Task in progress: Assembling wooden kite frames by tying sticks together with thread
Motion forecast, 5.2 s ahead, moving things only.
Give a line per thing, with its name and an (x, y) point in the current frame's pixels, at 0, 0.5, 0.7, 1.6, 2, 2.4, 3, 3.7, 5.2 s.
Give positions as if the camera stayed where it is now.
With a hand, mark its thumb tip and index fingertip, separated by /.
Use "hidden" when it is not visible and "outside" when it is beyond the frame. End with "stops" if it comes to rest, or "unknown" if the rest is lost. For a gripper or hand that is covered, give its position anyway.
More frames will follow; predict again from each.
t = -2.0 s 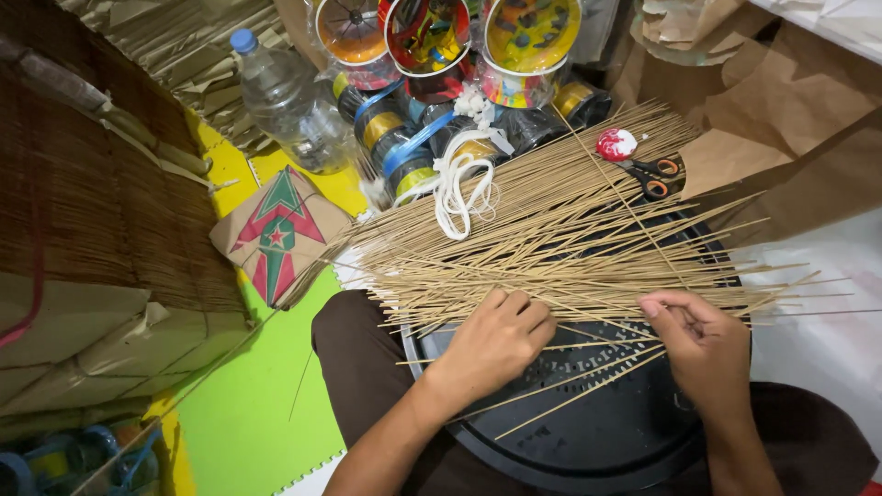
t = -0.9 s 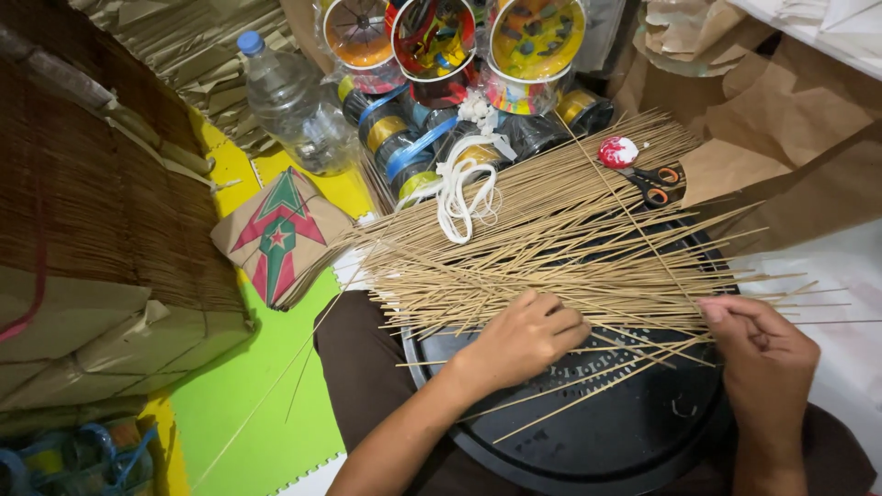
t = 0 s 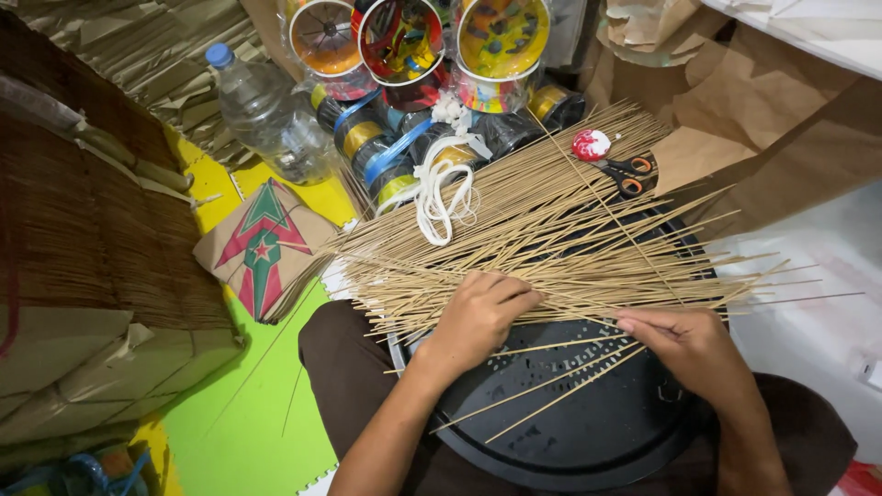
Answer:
cross-shaped bamboo kite frame: (411, 278) (434, 275) (434, 276) (429, 279) (430, 286) (427, 295) (429, 298) (422, 296) (419, 294)
thin white thread: (611, 317) (586, 312) (588, 311) (595, 303) (590, 307) (587, 309) (584, 310) (605, 306) (627, 306)
left hand: (521, 312)/(541, 294) (566, 312)/(574, 311) (571, 309)/(574, 309) (560, 309)/(568, 302) (569, 310)/(570, 294) (560, 306)/(565, 306) (572, 312)/(574, 309) (558, 308)/(563, 305) (552, 299)/(559, 296)
right hand: (628, 329)/(623, 312) (594, 323)/(582, 313) (598, 318)/(584, 307) (606, 311)/(597, 303) (602, 313)/(593, 306) (600, 319)/(590, 309) (591, 321)/(583, 312) (620, 313)/(617, 301) (644, 320)/(637, 309)

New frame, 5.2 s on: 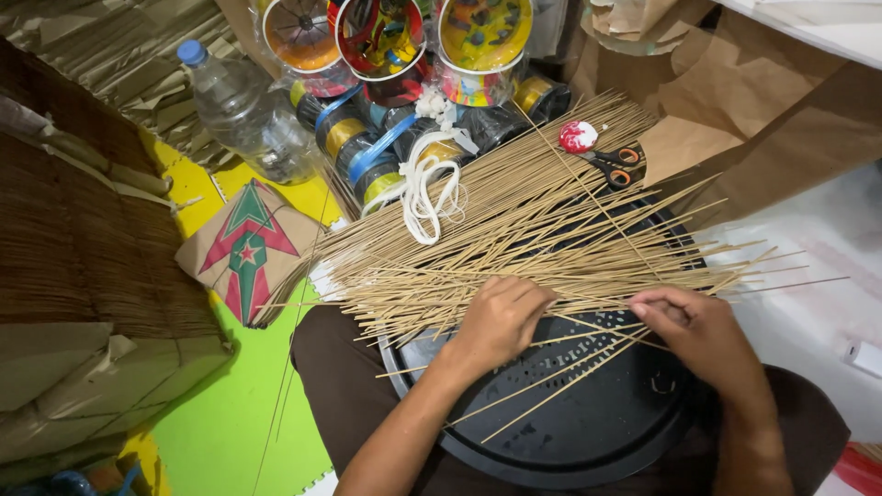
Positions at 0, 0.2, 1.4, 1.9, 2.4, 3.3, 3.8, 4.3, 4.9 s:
thin white thread: (623, 302) (646, 299) hidden hidden hidden hidden hidden hidden hidden
left hand: (547, 297)/(555, 295) (549, 300)/(554, 295) (535, 283)/(538, 283) (492, 262)/(491, 236) (558, 313)/(557, 311) (557, 310)/(555, 311) (546, 309)/(547, 312) (556, 312)/(565, 292) (549, 292)/(553, 270)
right hand: (641, 315)/(633, 304) (659, 309)/(653, 297) (571, 320)/(562, 314) (575, 321)/(566, 314) (575, 321)/(567, 315) (575, 316)/(570, 305) (588, 318)/(581, 307) (576, 320)/(572, 312) (580, 322)/(572, 316)

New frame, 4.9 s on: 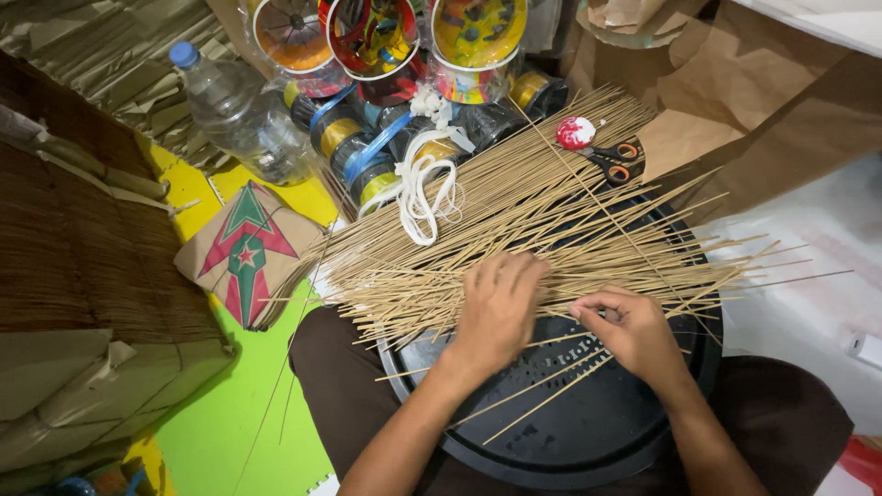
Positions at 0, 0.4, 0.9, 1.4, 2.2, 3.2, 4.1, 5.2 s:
left hand: (547, 288)/(551, 265) (560, 308)/(560, 313) stops

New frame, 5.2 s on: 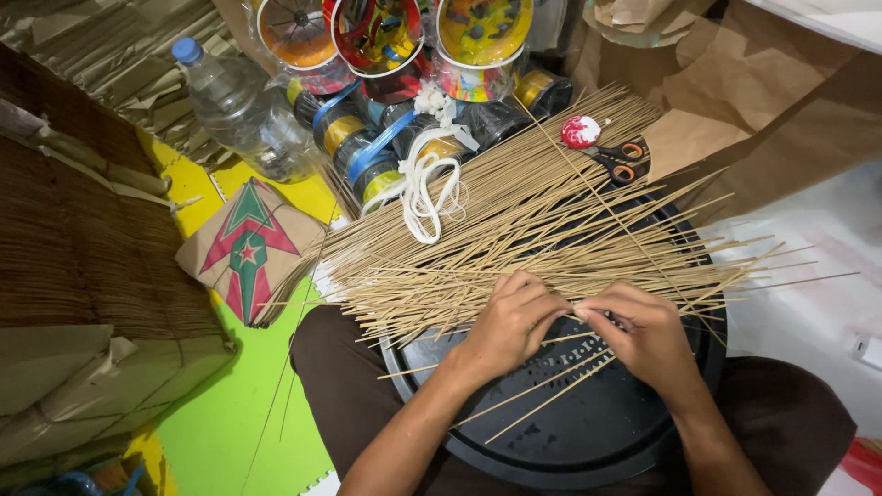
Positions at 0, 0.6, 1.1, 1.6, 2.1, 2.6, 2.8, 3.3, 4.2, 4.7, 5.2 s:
cross-shaped bamboo kite frame: (413, 306) (413, 305) (413, 306) (410, 304) (413, 302) (408, 305) (405, 300) (406, 299) (404, 299) stops
thin white thread: hidden hidden hidden hidden hidden (564, 316) (561, 340) (568, 292) (551, 294) (548, 290) (569, 295)
left hand: (563, 309)/(567, 309) (564, 307)/(570, 306) (561, 308)/(564, 314) (561, 307)/(565, 313) (563, 312)/(567, 316) (549, 294)/(560, 296) (541, 292)/(551, 285) (544, 285)/(554, 283) (542, 286)/(549, 280) (534, 284)/(547, 273) (530, 277)/(540, 267)
right hand: (585, 312)/(575, 305) (578, 314)/(569, 307) (586, 313)/(570, 305) (577, 311)/(566, 306) (584, 310)/(575, 305) (573, 325)/(562, 319) (572, 361)/(565, 353) (571, 297)/(568, 264) (554, 309)/(547, 275) (567, 324)/(551, 296) (582, 319)/(577, 291)

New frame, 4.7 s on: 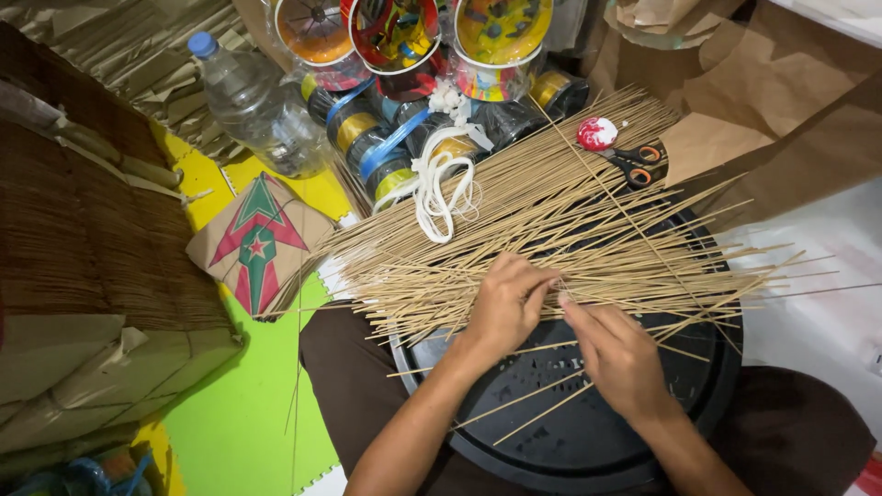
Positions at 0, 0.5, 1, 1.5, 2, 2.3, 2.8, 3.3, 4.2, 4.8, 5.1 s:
cross-shaped bamboo kite frame: (413, 296) (411, 292) (416, 294) (417, 295) (416, 295) (417, 287) (422, 289) (417, 281) (401, 223) (312, 243) (248, 254)
thin white thread: (561, 292) (582, 298) (566, 314) (560, 336) (549, 353) (548, 358) hidden hidden hidden hidden hidden
left hand: (547, 286)/(560, 275) (543, 279)/(553, 269) (547, 290)/(560, 275) (546, 288)/(562, 275) (545, 287)/(565, 276) (543, 287)/(566, 277) (564, 296)/(574, 296) (555, 309)/(552, 297) (537, 279)/(556, 249) (402, 293)/(419, 292) (346, 310)/(360, 309)
right hand: (579, 327)/(564, 299) (595, 322)/(590, 294) (583, 352)/(570, 343) (570, 381)/(558, 378) (559, 428)/(545, 433) (566, 433)/(551, 444) (602, 323)/(606, 288) (595, 300)/(594, 290) (582, 320)/(569, 312) (460, 325)/(452, 319) (400, 347)/(394, 347)

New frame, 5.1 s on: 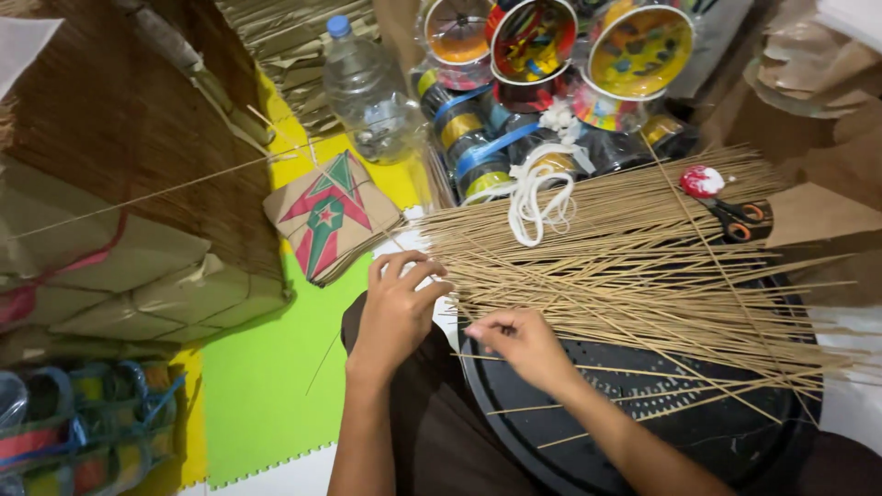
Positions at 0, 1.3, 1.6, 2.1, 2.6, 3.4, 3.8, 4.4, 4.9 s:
cross-shaped bamboo kite frame: (365, 214) (322, 238) (344, 241) (526, 152) (541, 145) (530, 139) (547, 143) (628, 187) (630, 188)
thin white thread: hidden (487, 427) (487, 427) (560, 386) (621, 352) (613, 345) (616, 359) (647, 375) (658, 354)
left hand: (437, 287)/(451, 290) (376, 303)/(398, 291) (399, 308)/(423, 297) (553, 222)/(582, 216) (584, 207)/(604, 206) (571, 203)/(592, 207) (573, 210)/(600, 221) (626, 257)/(640, 281) (629, 272)/(639, 299)
right hand: (474, 336)/(468, 335) (354, 293)/(351, 298) (393, 315)/(381, 315) (615, 283)/(632, 251) (621, 359)/(604, 355) (617, 361)/(601, 367) (622, 375)/(612, 377) (674, 373)/(663, 365) (691, 331)/(679, 319)

